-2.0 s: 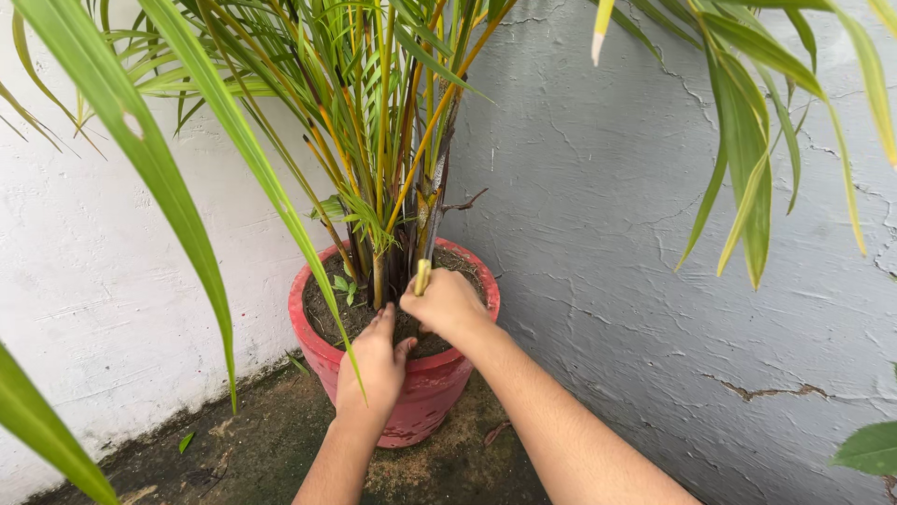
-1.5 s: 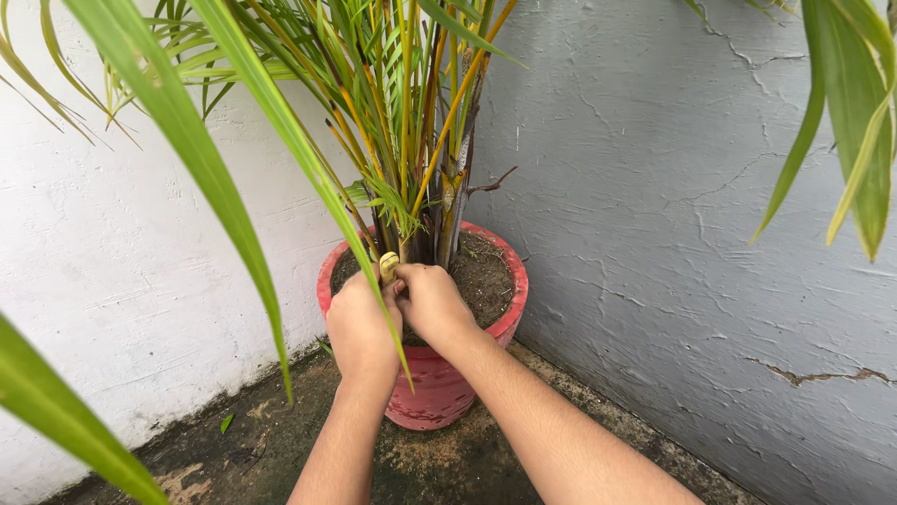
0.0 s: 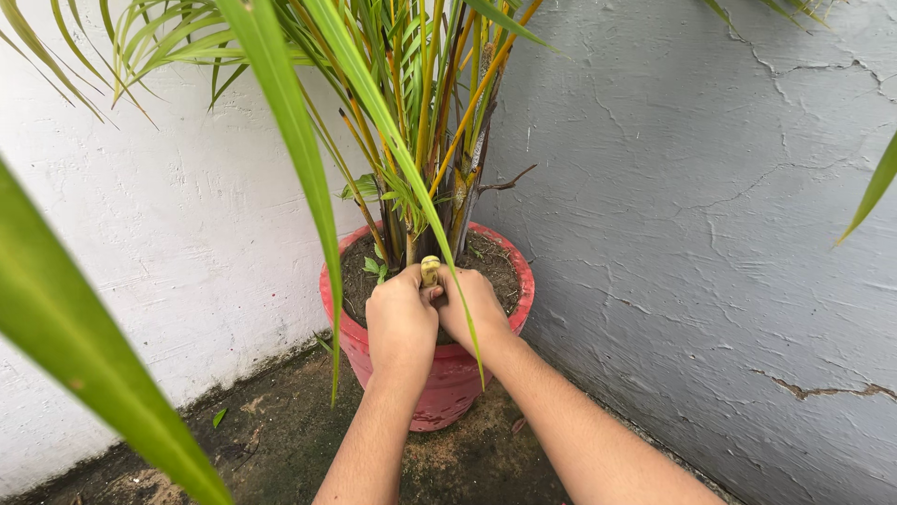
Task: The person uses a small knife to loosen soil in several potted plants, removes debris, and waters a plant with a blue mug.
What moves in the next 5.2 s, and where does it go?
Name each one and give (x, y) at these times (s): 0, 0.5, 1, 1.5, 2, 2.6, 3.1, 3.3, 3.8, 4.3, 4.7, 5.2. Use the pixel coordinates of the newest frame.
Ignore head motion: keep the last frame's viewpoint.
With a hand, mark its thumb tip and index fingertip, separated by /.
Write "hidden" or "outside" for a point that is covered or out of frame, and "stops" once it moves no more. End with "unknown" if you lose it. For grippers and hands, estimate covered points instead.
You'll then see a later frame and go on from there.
small knife with yellow handle: (430, 275) (454, 276) (427, 251) (422, 259) (449, 256) (459, 280) (451, 281) (438, 254) (370, 274) (357, 247) (357, 239) (362, 234)
left hand: (429, 290)/(428, 286) (449, 292)/(450, 282) (426, 273)/(421, 269) (422, 278)/(425, 269) (450, 271)/(447, 268) (458, 290)/(458, 283) (477, 279)/(455, 282) (449, 259)/(432, 263) (381, 283)/(366, 282) (353, 247)/(342, 257) (351, 246)/(345, 250) (361, 236)/(352, 242)
right hand: (435, 292)/(436, 286) (449, 292)/(453, 290) (428, 272)/(431, 273) (436, 291)/(431, 274) (455, 274)/(455, 269) (460, 286)/(459, 277) (458, 280)/(460, 279) (443, 271)/(447, 278) (374, 281)/(369, 274) (360, 257)/(362, 263) (359, 257)/(362, 261) (366, 249)/(369, 258)

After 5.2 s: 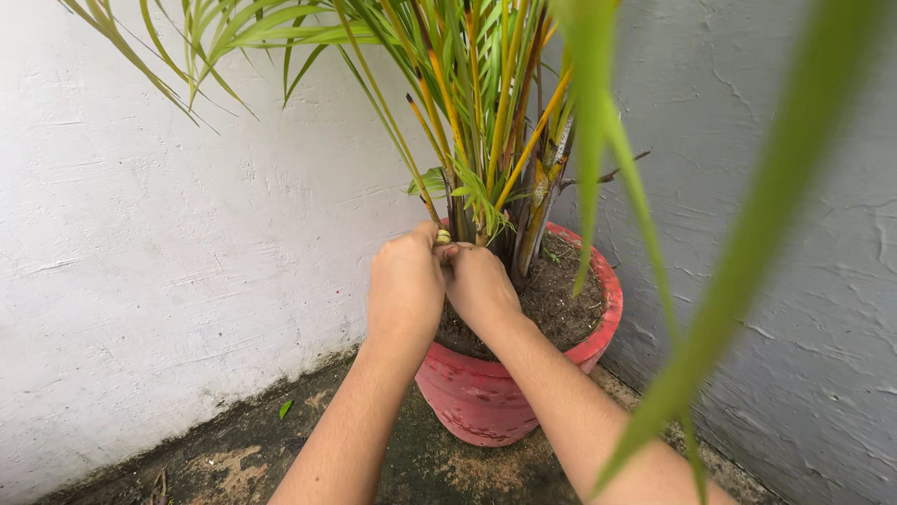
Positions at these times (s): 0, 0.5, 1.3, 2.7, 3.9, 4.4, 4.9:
small knife with yellow handle: (443, 240) (457, 248) (478, 247) (529, 245) (603, 264) (599, 250) (567, 257)
left hand: (445, 243)/(434, 249) (463, 256)/(459, 244) (480, 238)/(471, 245) (535, 243)/(530, 245) (606, 270)/(599, 271) (603, 257)/(592, 258) (574, 252)/(561, 253)
right hand: (445, 255)/(446, 265) (456, 271)/(460, 275) (480, 276)/(485, 276) (534, 271)/(540, 275) (585, 263)/(592, 274) (586, 254)/(590, 280) (552, 265)/(564, 285)

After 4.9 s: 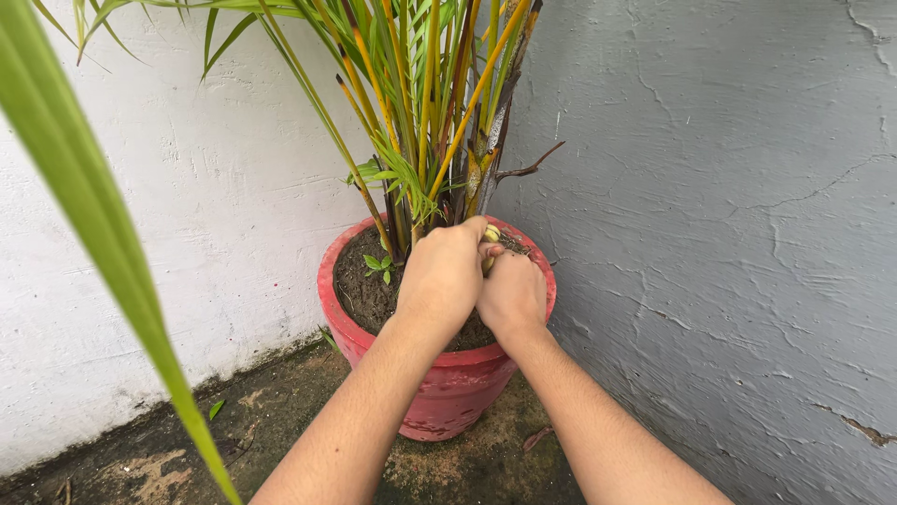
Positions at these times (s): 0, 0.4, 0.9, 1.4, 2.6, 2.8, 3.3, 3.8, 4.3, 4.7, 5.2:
small knife with yellow handle: (489, 250) (459, 248) (439, 245) (418, 237) (377, 235) (383, 223) (390, 234) (395, 226) (409, 243) (392, 248) (332, 162)
left hand: (490, 244)/(480, 246) (464, 241)/(451, 248) (441, 240)/(428, 243) (414, 221)/(408, 218) (372, 223)/(360, 234) (382, 206)/(367, 214) (388, 214)/(374, 222) (392, 209)/(379, 218) (396, 214)/(388, 220) (382, 211)/(369, 218) (322, 126)/(314, 141)
right hand: (478, 259)/(491, 277) (453, 263)/(467, 274) (439, 265)/(447, 270) (411, 261)/(424, 253) (371, 284)/(380, 278) (372, 271)/(381, 250) (392, 287)/(401, 277) (410, 277)/(420, 261) (408, 281)/(415, 260) (411, 306)/(423, 287) (424, 302)/(428, 289)

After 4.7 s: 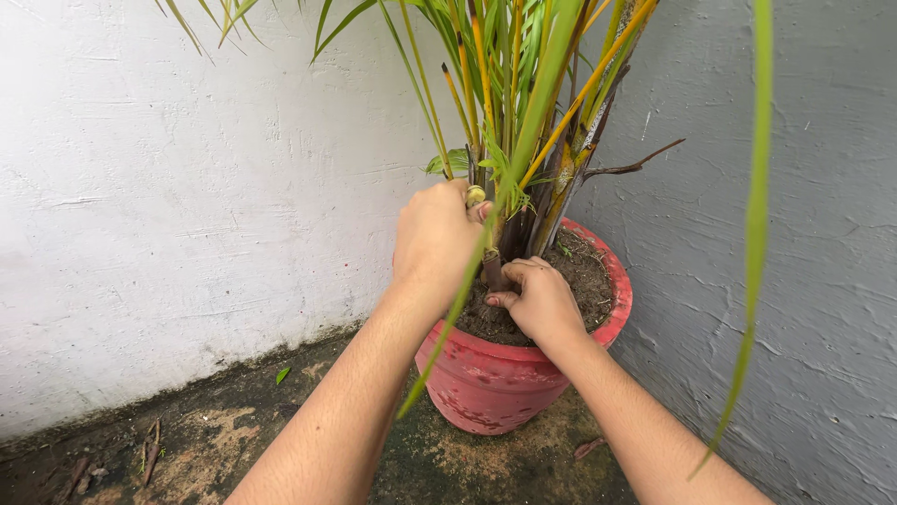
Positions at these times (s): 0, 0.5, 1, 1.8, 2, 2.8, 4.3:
small knife with yellow handle: (488, 244) (454, 156) (461, 235) (491, 225) (480, 229) (458, 246) (519, 258)
left hand: (484, 207)/(468, 213) (450, 121)/(438, 135) (458, 208)/(446, 209) (482, 217)/(473, 216) (481, 225)/(469, 224) (402, 281)/(396, 270) (439, 323)/(423, 273)
right hand: (490, 304)/(503, 285) (501, 300)/(507, 289) (511, 292)/(506, 285) (475, 257)/(482, 251) (467, 256)/(466, 251) (431, 254)/(437, 247) (491, 272)/(494, 272)

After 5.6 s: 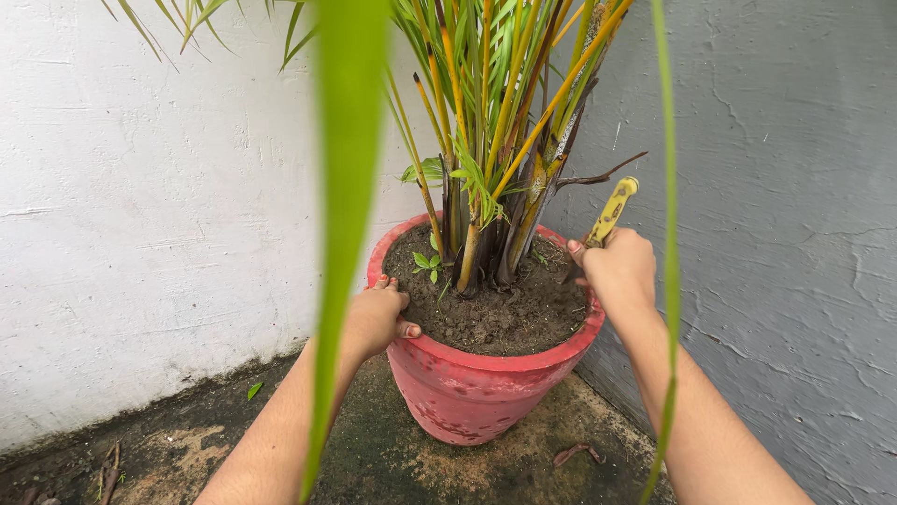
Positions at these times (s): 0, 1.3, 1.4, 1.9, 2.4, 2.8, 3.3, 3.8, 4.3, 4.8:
small knife with yellow handle: (598, 233) (560, 253) (568, 247) (596, 247) (584, 242) (539, 244) (519, 276) (509, 258) (500, 239) (503, 278)
left hand: (419, 335)/(402, 305) (420, 328)/(407, 302) (415, 329)/(400, 316) (417, 327)/(399, 305) (416, 330)/(398, 310) (415, 330)/(397, 307) (417, 329)/(396, 312) (420, 331)/(403, 299) (429, 328)/(409, 297) (445, 325)/(427, 288)
right hand: (569, 243)/(582, 256) (540, 274)/(549, 283) (537, 262)/(541, 271) (571, 264)/(582, 273) (562, 257)/(579, 264) (524, 258)/(536, 251) (509, 285)/(522, 283) (483, 271)/(489, 267) (472, 261)/(477, 258) (471, 292)/(475, 288)

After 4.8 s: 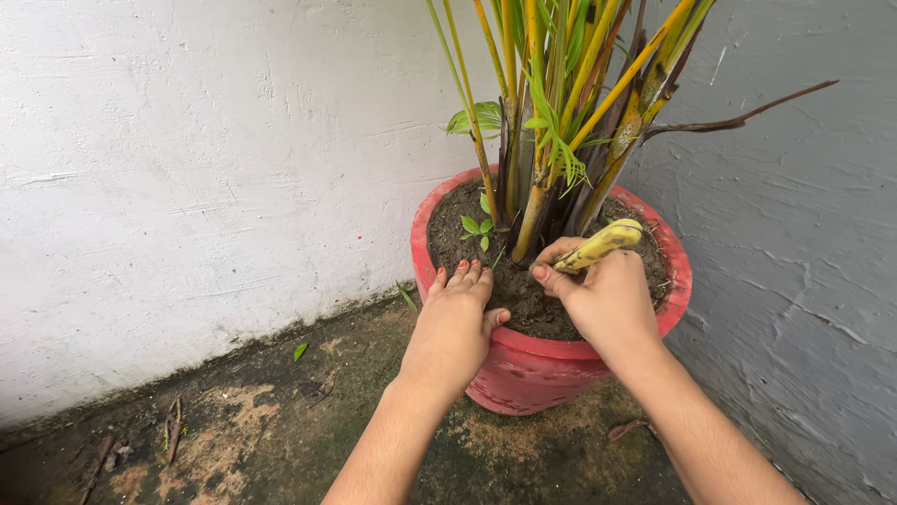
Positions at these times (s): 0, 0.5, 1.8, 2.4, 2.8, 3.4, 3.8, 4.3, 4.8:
small knife with yellow handle: (577, 258) (548, 399) (559, 413) outside outside outside outside stops
left hand: (506, 311)/(484, 267) (515, 358)/(510, 309) outside outside outside outside outside outside unknown
right hand: (539, 274)/(544, 270) (549, 390)/(541, 351) outside outside outside outside outside outside unknown

